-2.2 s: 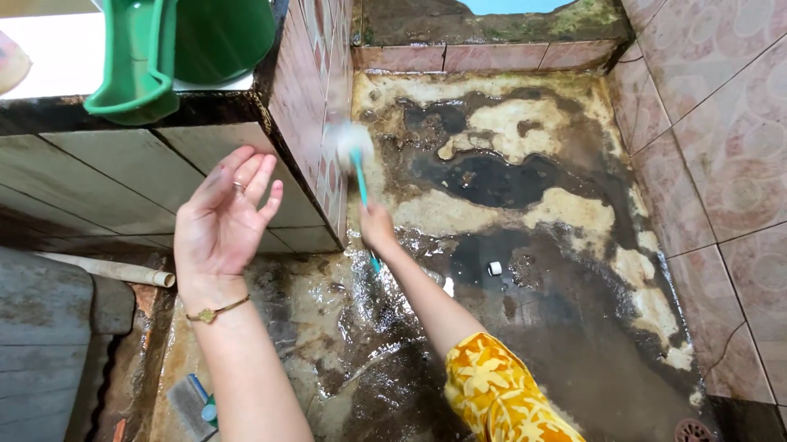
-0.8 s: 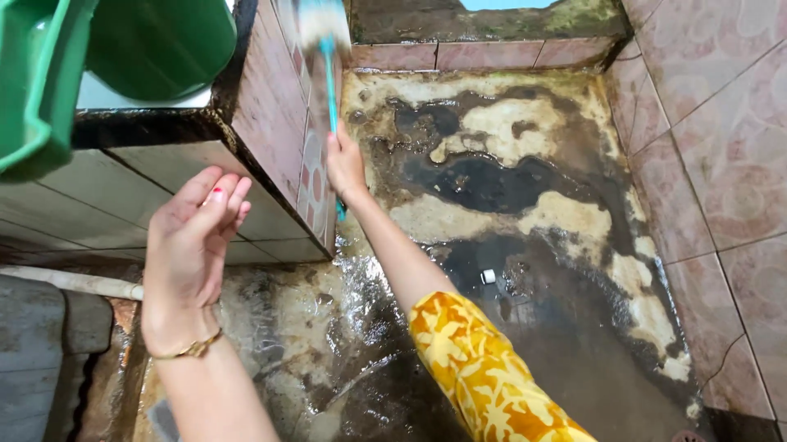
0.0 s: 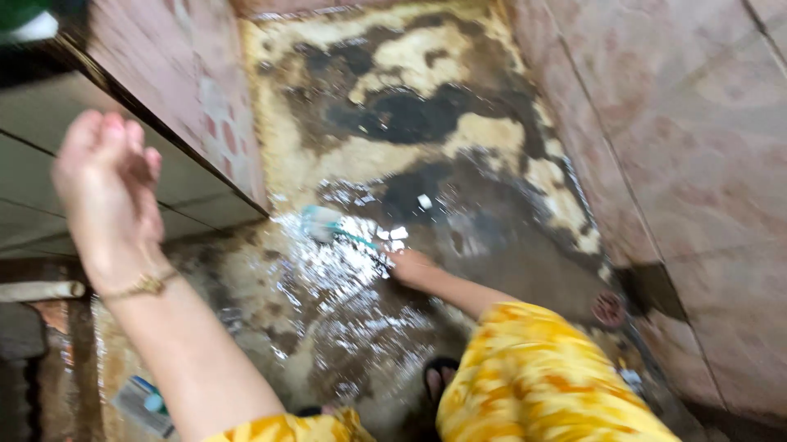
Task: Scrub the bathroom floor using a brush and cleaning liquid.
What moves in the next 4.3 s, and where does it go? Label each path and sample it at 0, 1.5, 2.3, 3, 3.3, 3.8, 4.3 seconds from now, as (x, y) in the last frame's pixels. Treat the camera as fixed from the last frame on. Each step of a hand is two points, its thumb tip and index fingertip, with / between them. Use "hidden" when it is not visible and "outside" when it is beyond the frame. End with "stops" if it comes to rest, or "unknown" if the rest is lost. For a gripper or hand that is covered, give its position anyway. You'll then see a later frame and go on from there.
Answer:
teal long-handled brush with white bristles: (348, 237) (518, 274) (572, 318) (478, 263) (433, 277) (361, 288) (525, 293)
green cleaning liquid bottle: (155, 403) (155, 403) (155, 403) (155, 403) (193, 358) (185, 375) (166, 394)
small white bottle cap: (424, 201) (424, 201) (291, 285) (61, 429) (138, 398) (136, 411) (147, 405)
left hand: (117, 123)/(118, 121) (433, 225)/(443, 211) (426, 217)/(431, 206) (93, 408)/(52, 405) (163, 385)/(131, 386) (179, 384)/(118, 396) (202, 391)/(144, 408)
right hand: (391, 256)/(396, 261) (536, 324)/(537, 303) (556, 367)/(558, 356) (490, 300)/(493, 289) (466, 315)/(460, 294) (412, 329)/(402, 317) (518, 332)/(512, 326)

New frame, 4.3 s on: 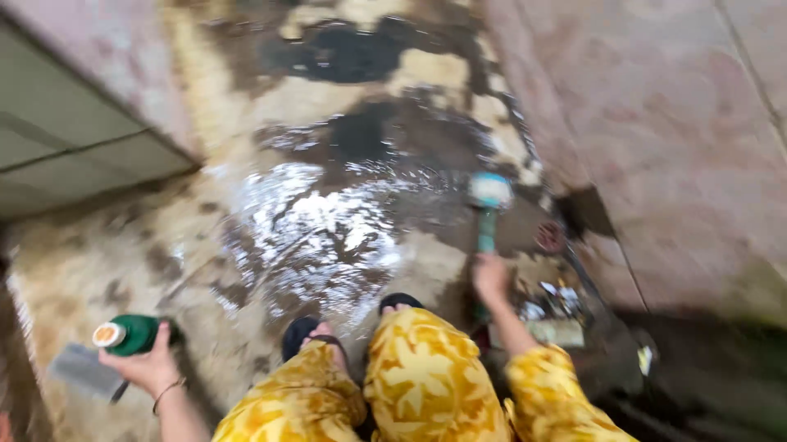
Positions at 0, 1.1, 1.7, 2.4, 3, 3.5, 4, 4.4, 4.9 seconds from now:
teal long-handled brush with white bristles: (487, 223) (601, 309) (579, 269) (551, 255) (539, 280) (570, 253) (537, 195) (532, 223) (638, 315)
green cleaning liquid bottle: (135, 334) (225, 269) (261, 251) (315, 214) (340, 214) (351, 218) stops
small white bottle cap: (108, 335) (213, 274) (262, 253) (322, 204) (346, 204) (351, 209) stops
left hand: (166, 323)/(107, 340) (254, 272)/(198, 263) (282, 259)/(244, 238) (323, 226)/(297, 198) (337, 229)/(313, 204) (297, 242)/(264, 215) (282, 235)/(252, 217) (274, 234)/(239, 217) (297, 221)/(263, 204)
right hand: (480, 260)/(475, 256) (591, 348)/(587, 348) (571, 305)/(565, 306) (543, 302)/(545, 289) (539, 316)/(523, 331) (569, 294)/(565, 291) (530, 229)/(525, 233) (535, 252)/(529, 258) (633, 366)/(636, 353)

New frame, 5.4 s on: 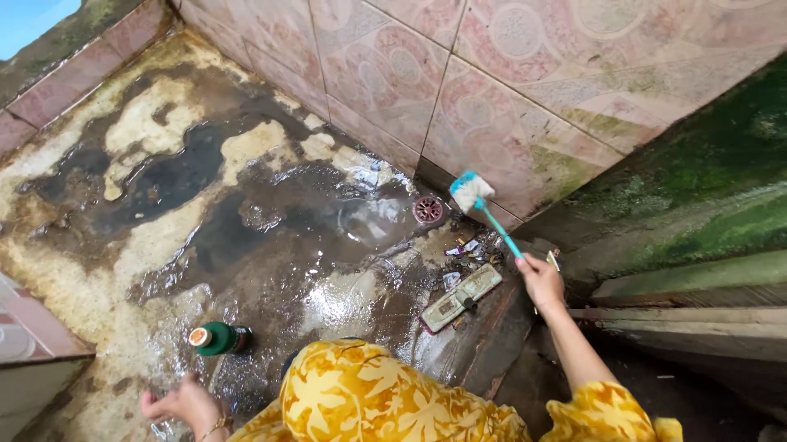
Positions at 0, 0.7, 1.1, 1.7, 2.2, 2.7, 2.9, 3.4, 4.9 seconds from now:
teal long-handled brush with white bristles: (489, 217) (553, 200) (445, 218) (277, 203) (398, 273) (402, 274) (408, 275) (413, 271) (351, 286)
green cleaning liquid bottle: (220, 339) (227, 322) (210, 342) (292, 297) (303, 153) (270, 113) (257, 101) (323, 172) (293, 155)
small white bottle cap: (199, 336) (212, 319) (199, 337) hidden hidden hidden hidden hidden hidden
left hand: (196, 375)/(151, 391) (251, 316)/(198, 315) (243, 333)/(204, 324) (303, 320)/(286, 272) (330, 168)/(315, 119) (299, 74)/(300, 74) (280, 63)/(282, 61) (311, 127)/(315, 140) (306, 142)/(293, 137)
right hand: (519, 258)/(524, 250) (569, 266)/(574, 261) (457, 258)/(457, 262) (314, 258)/(328, 255) (405, 310)/(416, 316) (417, 319)/(425, 322) (422, 322)/(427, 322) (426, 315)/(431, 321) (358, 303)/(366, 297)

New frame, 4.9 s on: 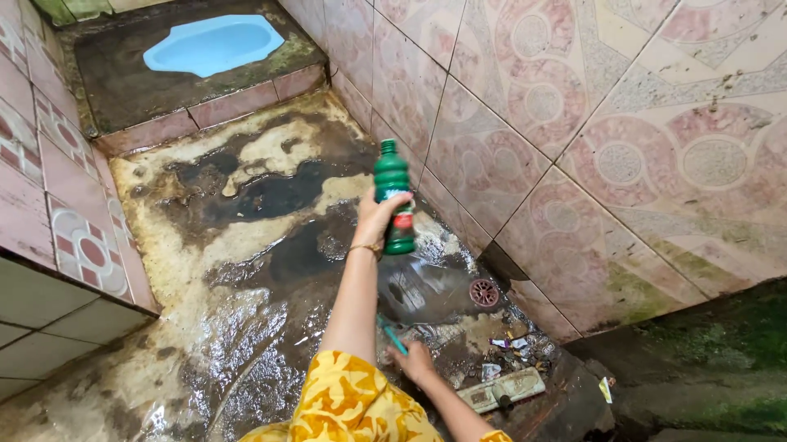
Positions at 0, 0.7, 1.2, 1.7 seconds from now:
teal long-handled brush with white bristles: (389, 331) (461, 222) (443, 152) (432, 155)
green cleaning liquid bottle: (393, 200) (348, 204) (254, 211) (240, 265)
left hand: (407, 193)/(396, 186) (364, 200)/(337, 188) (270, 222)/(239, 190) (255, 275)/(228, 256)
right hand: (390, 350)/(398, 347) (478, 237)/(477, 221) (461, 184)/(463, 173) (449, 184)/(451, 182)

